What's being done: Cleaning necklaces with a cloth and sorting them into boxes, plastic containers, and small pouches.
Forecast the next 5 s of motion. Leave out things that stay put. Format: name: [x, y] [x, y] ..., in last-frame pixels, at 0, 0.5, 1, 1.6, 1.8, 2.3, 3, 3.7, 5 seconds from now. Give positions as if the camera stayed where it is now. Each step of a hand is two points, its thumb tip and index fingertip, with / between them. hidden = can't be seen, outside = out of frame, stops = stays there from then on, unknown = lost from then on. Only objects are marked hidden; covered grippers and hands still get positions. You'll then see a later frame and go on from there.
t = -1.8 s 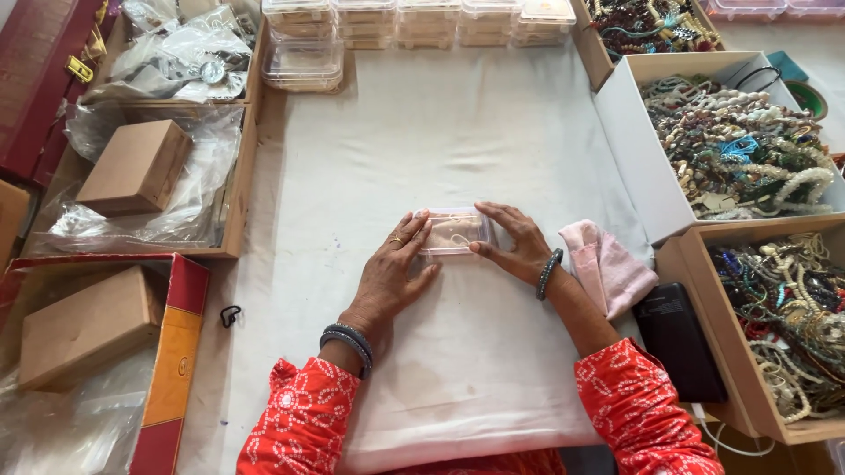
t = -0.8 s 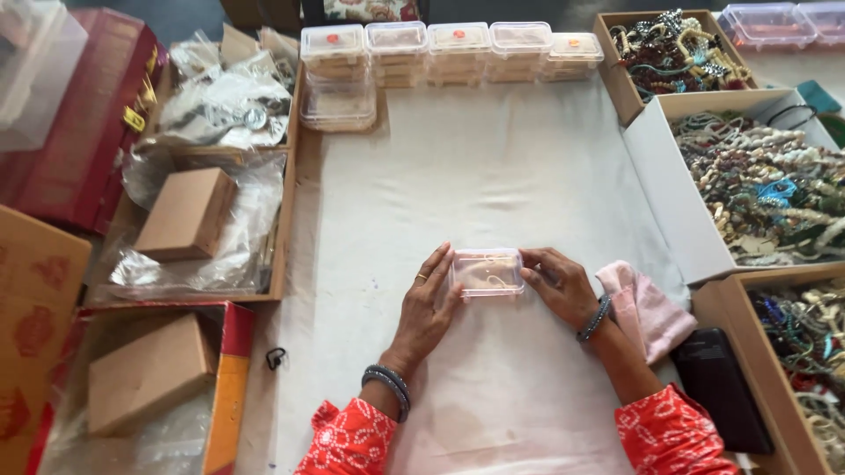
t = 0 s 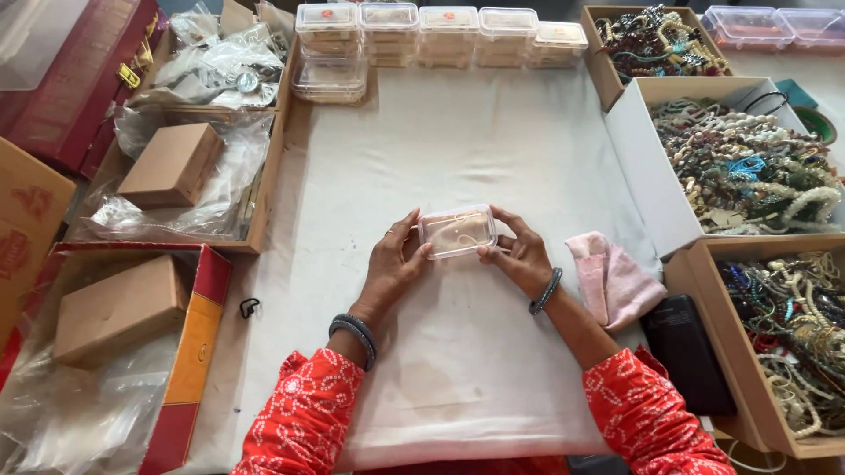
small clear plastic lidded container: [457, 232] [468, 239] [466, 241] [466, 241] [474, 238] [608, 17] [574, 23] [568, 11] [573, 13]
left hand: [431, 245]/[419, 208] [471, 285]/[451, 222] [464, 283]/[448, 227] [455, 277]/[449, 229] [464, 278]/[445, 221] [457, 272]/[450, 241] [458, 297]/[451, 270] [459, 292]/[453, 265] [462, 278]/[458, 253]
right hand: [480, 251]/[492, 208] [496, 233]/[493, 212] [493, 238]/[491, 219] [495, 242]/[495, 226] [501, 236]/[501, 223] [638, 26]/[638, 20] [604, 32]/[608, 31] [568, 33]/[567, 21] [567, 46]/[568, 24]

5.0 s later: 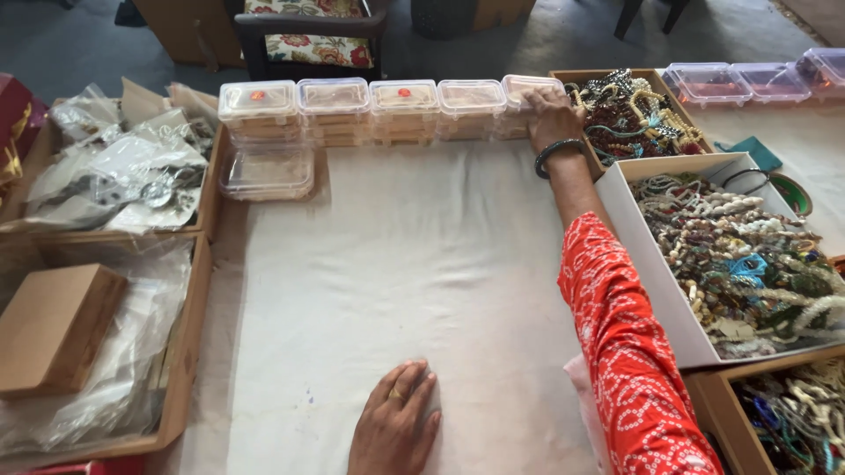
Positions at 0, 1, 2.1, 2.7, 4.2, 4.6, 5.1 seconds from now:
small clear plastic lidded container: [531, 94] [550, 115] [550, 115] [550, 115] hidden hidden hidden
pink cleaning cloth: [581, 389] [581, 389] [581, 389] [581, 389] [581, 389] [582, 373] [364, 381]
dark green beaded necklace: hidden hidden hidden hidden [439, 371] [438, 361] [438, 342]
left hand: [434, 413]/[427, 377] [433, 407]/[430, 370] [427, 414]/[426, 373] [426, 416]/[422, 374] [377, 372]/[368, 339] [415, 404]/[399, 368] [388, 442]/[384, 414]
right hand: [527, 116]/[525, 94] outside outside outside [586, 310]/[596, 268] [596, 396]/[595, 369] [377, 407]/[358, 383]

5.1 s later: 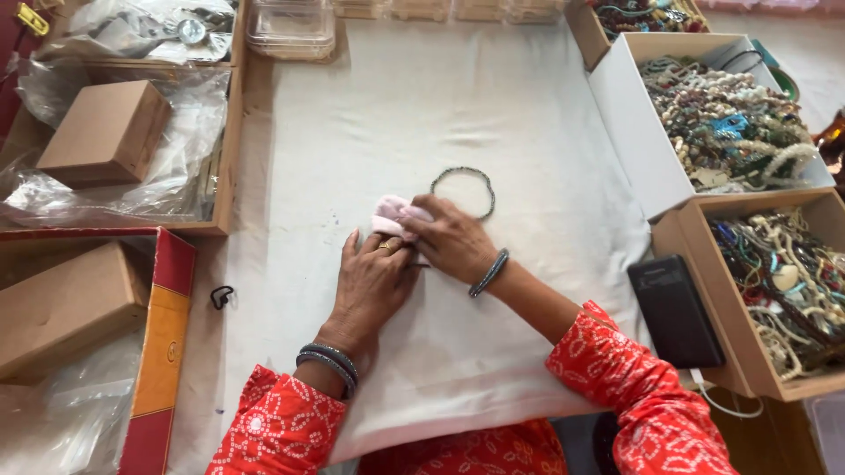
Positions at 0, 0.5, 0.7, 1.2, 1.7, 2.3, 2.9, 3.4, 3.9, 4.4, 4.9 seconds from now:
pink cleaning cloth: [397, 218] [421, 203] [446, 198] [417, 225] [422, 230] [425, 228] [453, 208] [538, 160] [535, 160] [537, 160] [470, 178]
dark green beaded necklace: [458, 198] [474, 200] [448, 222] [489, 209] [479, 210] [471, 216] [424, 237] [470, 215] [474, 214] [527, 150] [463, 218]
left hand: [415, 269]/[411, 250] [412, 261]/[409, 246] [411, 260]/[407, 248] [408, 258]/[404, 245] [406, 259]/[400, 249] [405, 257]/[400, 245] [406, 256]/[399, 251] [446, 231]/[433, 222] [463, 176]/[456, 179] [518, 144]/[529, 135] [439, 274]/[444, 254]
right hand: [409, 235]/[395, 212] [431, 212]/[427, 206] [456, 207]/[445, 189] [434, 239]/[416, 217] [447, 228]/[428, 223] [435, 254]/[414, 248] [472, 221]/[438, 213] [544, 175]/[535, 162] [541, 177]/[533, 161] [541, 175]/[535, 161] [488, 200]/[476, 197]

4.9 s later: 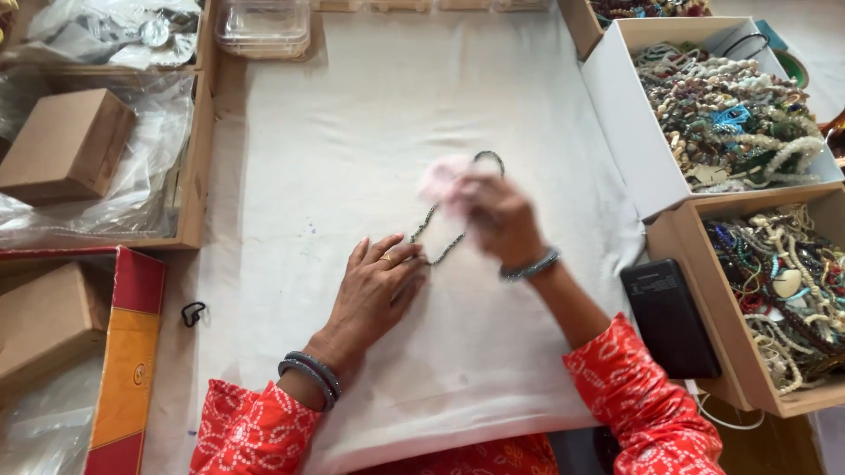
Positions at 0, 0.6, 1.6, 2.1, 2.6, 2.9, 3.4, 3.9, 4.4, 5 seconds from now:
pink cleaning cloth: [446, 182] [411, 224] [418, 235] [438, 217] [537, 161] [536, 161] [532, 161] [532, 160] [532, 161] [504, 180]
dark green beaded necklace: [445, 222] [473, 198] [477, 211] [474, 210] [458, 231] [476, 218] [472, 223] [482, 200] [450, 220] [472, 202]
left hand: [419, 283]/[424, 262] [415, 277]/[420, 254] [405, 268]/[409, 257] [404, 269]/[399, 258] [409, 251]/[395, 249] [464, 244]/[447, 227] [453, 237]/[452, 234] [477, 190]/[475, 171] [415, 254]/[415, 229] [435, 270]/[429, 235]
right hand: [468, 203]/[455, 201] [447, 233]/[428, 231] [441, 256]/[420, 252] [465, 233]/[443, 232] [551, 177]/[540, 164] [547, 177]/[538, 163] [544, 176]/[535, 164] [543, 177]/[534, 163] [545, 177]/[535, 162] [509, 196]/[497, 183]

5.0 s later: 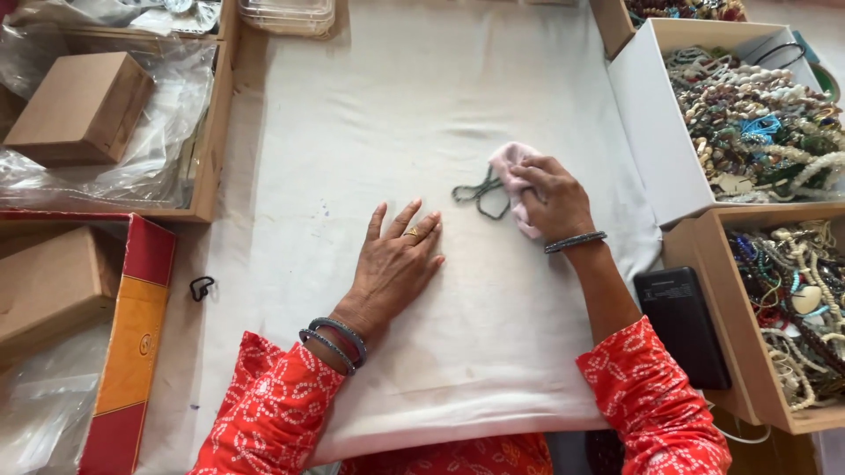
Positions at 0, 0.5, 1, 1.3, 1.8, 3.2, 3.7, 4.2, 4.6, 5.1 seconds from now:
pink cleaning cloth: [515, 174] [479, 187] [452, 202] [504, 166] [487, 177] [526, 163] [526, 161] [436, 221] [516, 164] [529, 165]
dark green beaded necklace: [482, 194] [458, 209] [479, 181] [460, 214] [456, 217] [479, 199] [513, 154] [475, 195] [456, 214] [469, 223]
left hand: [440, 259]/[437, 224] [463, 265]/[462, 217] [451, 263]/[448, 233] [443, 252]/[443, 237] [440, 249]/[440, 239] [479, 223]/[470, 210] [529, 117]/[531, 92] [426, 261]/[434, 252] [419, 256]/[421, 252] [432, 272]/[417, 276]
right hand: [519, 190]/[508, 176] [490, 199]/[477, 184] [472, 232]/[453, 223] [514, 186]/[508, 177] [500, 198]/[489, 183] [537, 179]/[527, 165] [533, 179]/[527, 165] [461, 239]/[441, 241] [527, 184]/[515, 174] [538, 185]/[527, 170]

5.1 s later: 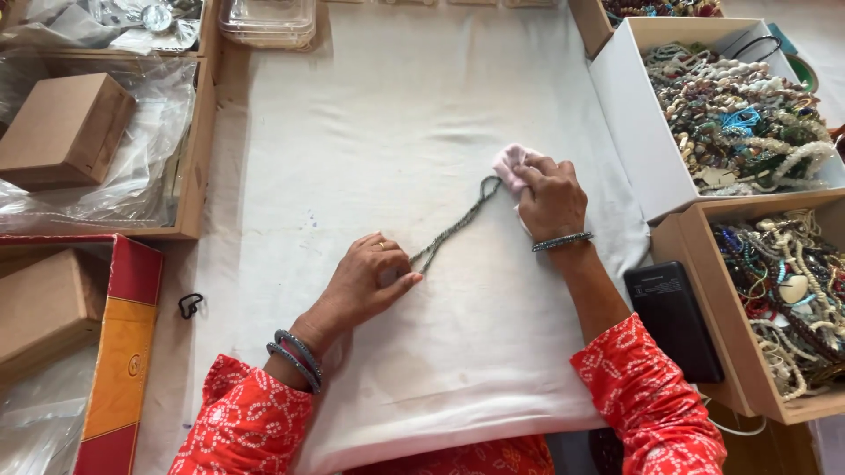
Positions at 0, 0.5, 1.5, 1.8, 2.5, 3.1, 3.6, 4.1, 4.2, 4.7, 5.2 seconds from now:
pink cleaning cloth: [515, 166] [507, 168] [505, 166] [415, 230] [502, 167] [533, 161] [529, 161] [528, 162] [526, 160] [421, 217] [442, 198]
dark green beaded necklace: [456, 227] [447, 235] [442, 206] [449, 193] [458, 222] [441, 225] [470, 209] [486, 133] [488, 130] [456, 186] [428, 229]
left hand: [420, 278]/[405, 282] [401, 248]/[389, 253] [420, 295]/[423, 255] [413, 292]/[413, 259] [411, 298]/[420, 272] [386, 266]/[386, 257] [456, 212]/[445, 208] [506, 96]/[509, 79] [484, 146]/[495, 126] [405, 276]/[407, 256] [404, 272]/[396, 271]
right hand: [525, 186]/[512, 171] [522, 188]/[507, 170] [523, 187]/[505, 169] [431, 247]/[412, 234] [514, 188]/[503, 170] [541, 180]/[526, 168] [538, 182]/[521, 166] [535, 182]/[520, 167] [538, 182]/[519, 169] [439, 240]/[414, 239] [452, 216]/[427, 208]

